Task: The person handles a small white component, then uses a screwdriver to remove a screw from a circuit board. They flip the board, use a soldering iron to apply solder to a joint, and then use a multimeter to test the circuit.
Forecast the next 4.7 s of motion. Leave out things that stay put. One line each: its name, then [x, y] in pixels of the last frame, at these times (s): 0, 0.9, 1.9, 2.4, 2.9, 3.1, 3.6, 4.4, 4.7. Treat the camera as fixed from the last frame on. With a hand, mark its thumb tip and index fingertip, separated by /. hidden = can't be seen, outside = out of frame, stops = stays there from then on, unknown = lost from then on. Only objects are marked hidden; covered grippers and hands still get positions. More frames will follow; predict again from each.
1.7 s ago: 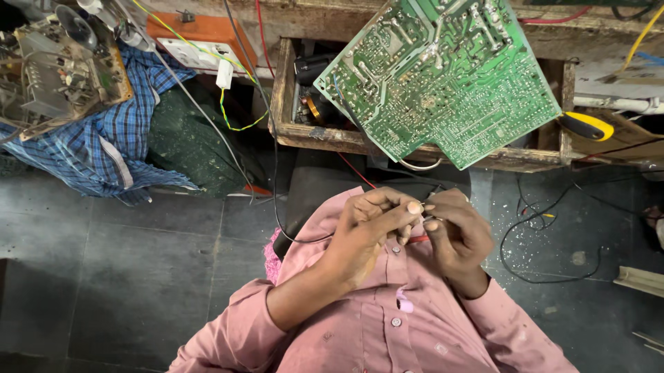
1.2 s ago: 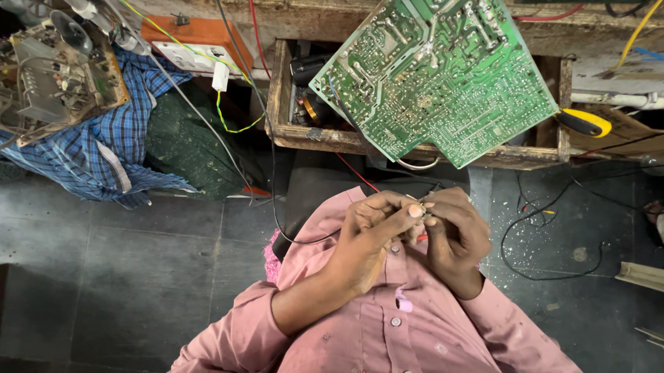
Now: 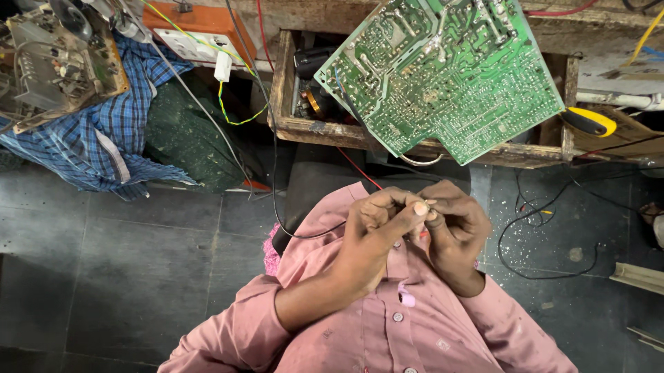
small round yellow flux tin: hidden hidden outside outside outside outside [641, 98] [598, 95] [599, 96]
tiny electronic component with wire leads: [431, 207] [447, 200] hidden hidden hidden hidden [623, 85] hidden hidden
left hand: [419, 211]/[424, 213] [443, 200]/[444, 199] [442, 181]/[450, 178] [465, 156]/[468, 155] [546, 106]/[545, 107] [606, 99]/[608, 94] [600, 91]/[619, 77] [580, 91]/[584, 77] [600, 93]/[607, 80]
right hand: [427, 211]/[436, 204] [453, 204]/[450, 193] [539, 159]/[527, 177] outside outside [654, 118]/outside [571, 140]/[652, 91] [551, 132]/[616, 90] [553, 132]/[619, 87]

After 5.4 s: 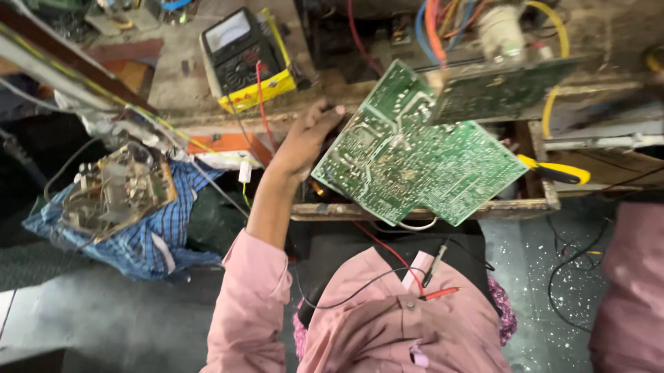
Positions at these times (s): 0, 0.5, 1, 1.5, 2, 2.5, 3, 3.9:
large circuit board (green underside, brown component side): [413, 157] [405, 169] [320, 221] [388, 188] [382, 196] [382, 196] [378, 194] [377, 177]
metal tweezers: hidden hidden hidden [489, 234] [486, 240] [482, 248] [483, 233] [520, 202]
left hand: [340, 112]/[346, 105] [349, 132]/[357, 133] [295, 232]/[285, 233] [455, 233]/[457, 212] [401, 257]/[400, 245] [390, 272]/[389, 264] [399, 270]/[398, 263] [415, 257]/[413, 249]
right hand: [619, 107]/[627, 82] [476, 223]/[470, 198] [428, 253]/[405, 223] [467, 234]/[456, 215] [490, 216]/[497, 192] [479, 259]/[468, 236] [462, 242]/[460, 224] [511, 213]/[507, 175]

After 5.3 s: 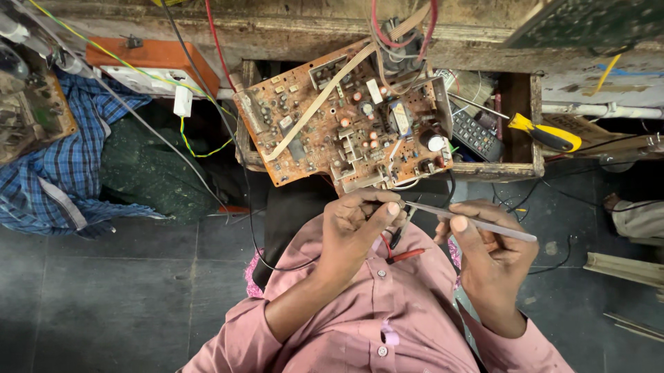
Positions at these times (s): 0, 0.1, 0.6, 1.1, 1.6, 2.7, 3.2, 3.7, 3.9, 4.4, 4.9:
metal tweezers: [472, 221] [473, 221] [475, 217] [471, 214] [477, 188] [461, 179] [465, 182] [466, 184] [453, 195] [442, 205] [440, 207]
tiny electronic component with wire leads: [404, 203] [404, 204] [405, 203] [405, 203] [422, 157] [411, 151] hidden hidden hidden hidden hidden
left hand: [391, 208]/[396, 199] [392, 208]/[397, 198] [389, 207]/[398, 195] [394, 208]/[399, 193] [393, 207]/[393, 185] [387, 181]/[393, 134] [395, 173]/[405, 117] [393, 177]/[405, 123] [391, 178]/[406, 124] [389, 179]/[408, 127] [390, 179]/[412, 130]
right hand: [459, 222]/[456, 209] [461, 222]/[458, 210] [464, 217]/[460, 205] [457, 214]/[454, 203] [460, 177]/[463, 170] [443, 164]/[446, 166] [444, 166]/[445, 166] [442, 169]/[447, 169] [434, 181]/[441, 173] [427, 186]/[430, 179] [427, 187]/[427, 182]

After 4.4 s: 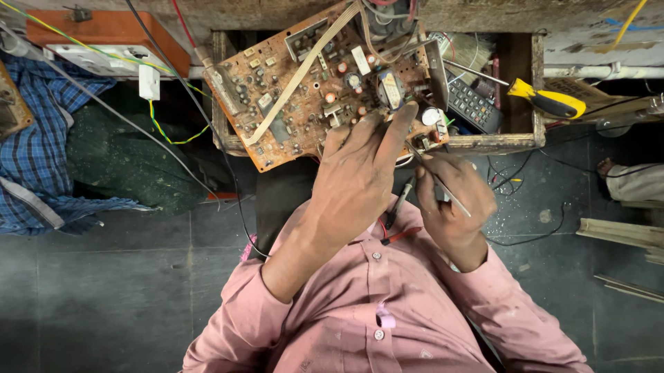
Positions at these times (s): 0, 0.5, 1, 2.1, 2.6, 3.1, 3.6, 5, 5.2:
metal tweezers: [440, 182] [438, 185] [441, 185] outside [644, 131] [608, 145] [472, 201] [483, 202] [522, 197]
tiny electronic component with wire leads: hidden hidden hidden hidden hidden hidden hidden [412, 193] [443, 182]
left hand: [385, 159]/[404, 103] [386, 158]/[408, 105] [387, 160]/[403, 115] [371, 164]/[400, 124] [387, 163]/[397, 136] [417, 208]/[424, 186] [400, 200]/[404, 195] [396, 198]/[406, 186] [417, 190]/[422, 165]
right hand: [424, 163]/[427, 157] [424, 165]/[424, 159] [424, 164]/[426, 160] outside [565, 2]/outside [555, 151]/[590, 140] [453, 205]/[459, 178] [468, 197]/[470, 195] [510, 185]/[512, 184]

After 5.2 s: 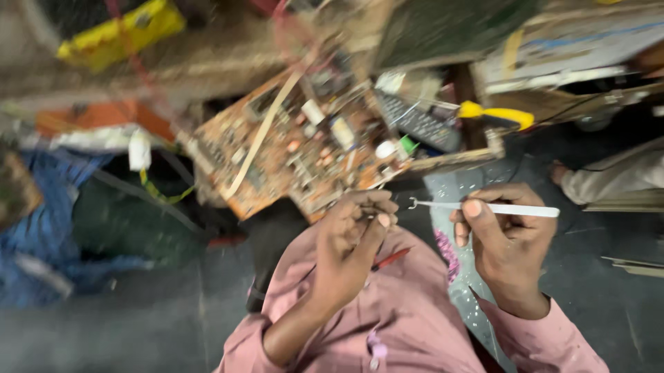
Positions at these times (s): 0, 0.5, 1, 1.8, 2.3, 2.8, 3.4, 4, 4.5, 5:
metal tweezers: [488, 208] outside outside outside outside outside [525, 206] [477, 209] [467, 209] [423, 194]
tiny electronic component with wire leads: [413, 203] outside hidden hidden hidden hidden [438, 205] [397, 211] [392, 213] [374, 165]
left hand: [388, 215]/[389, 191] [604, 16]/outside [587, 3]/outside outside outside [608, 26]/outside [425, 206]/[432, 192] [385, 218]/[393, 202] [382, 218]/[389, 201] [355, 213]/[339, 186]
right hand: [474, 198]/[477, 197] outside outside outside outside outside [498, 195]/[510, 198] [458, 208]/[463, 207] [443, 208]/[459, 204] [401, 179]/[414, 180]

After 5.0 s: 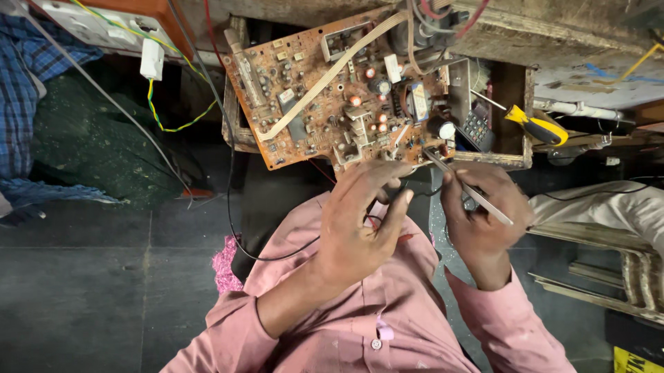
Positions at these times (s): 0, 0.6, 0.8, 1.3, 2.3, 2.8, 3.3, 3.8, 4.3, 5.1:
large circuit board (green underside, brown component side): [351, 98] [351, 98] [351, 98] [351, 98] [349, 99] [347, 106] [346, 115] stops
metal tweezers: [470, 190] [465, 189] [461, 190] [466, 194] [470, 167] [474, 167] [492, 191] [450, 171] [442, 174] hidden
left hand: [408, 194]/[403, 163] [406, 169]/[425, 114] [403, 167]/[424, 111] [409, 170]/[440, 118] [419, 196]/[426, 175] [406, 177]/[419, 166] [409, 172]/[412, 168] [408, 175]/[409, 163] [411, 175]/[411, 161] [398, 191]/[399, 174]
right hand: [448, 170]/[465, 174] [441, 163]/[454, 164] [440, 167]/[453, 168] [439, 167]/[452, 168] [448, 157]/[459, 155] [449, 160]/[459, 155] [469, 174]/[470, 166] [427, 169]/[417, 153] [421, 171]/[411, 152] [421, 186]/[409, 165]

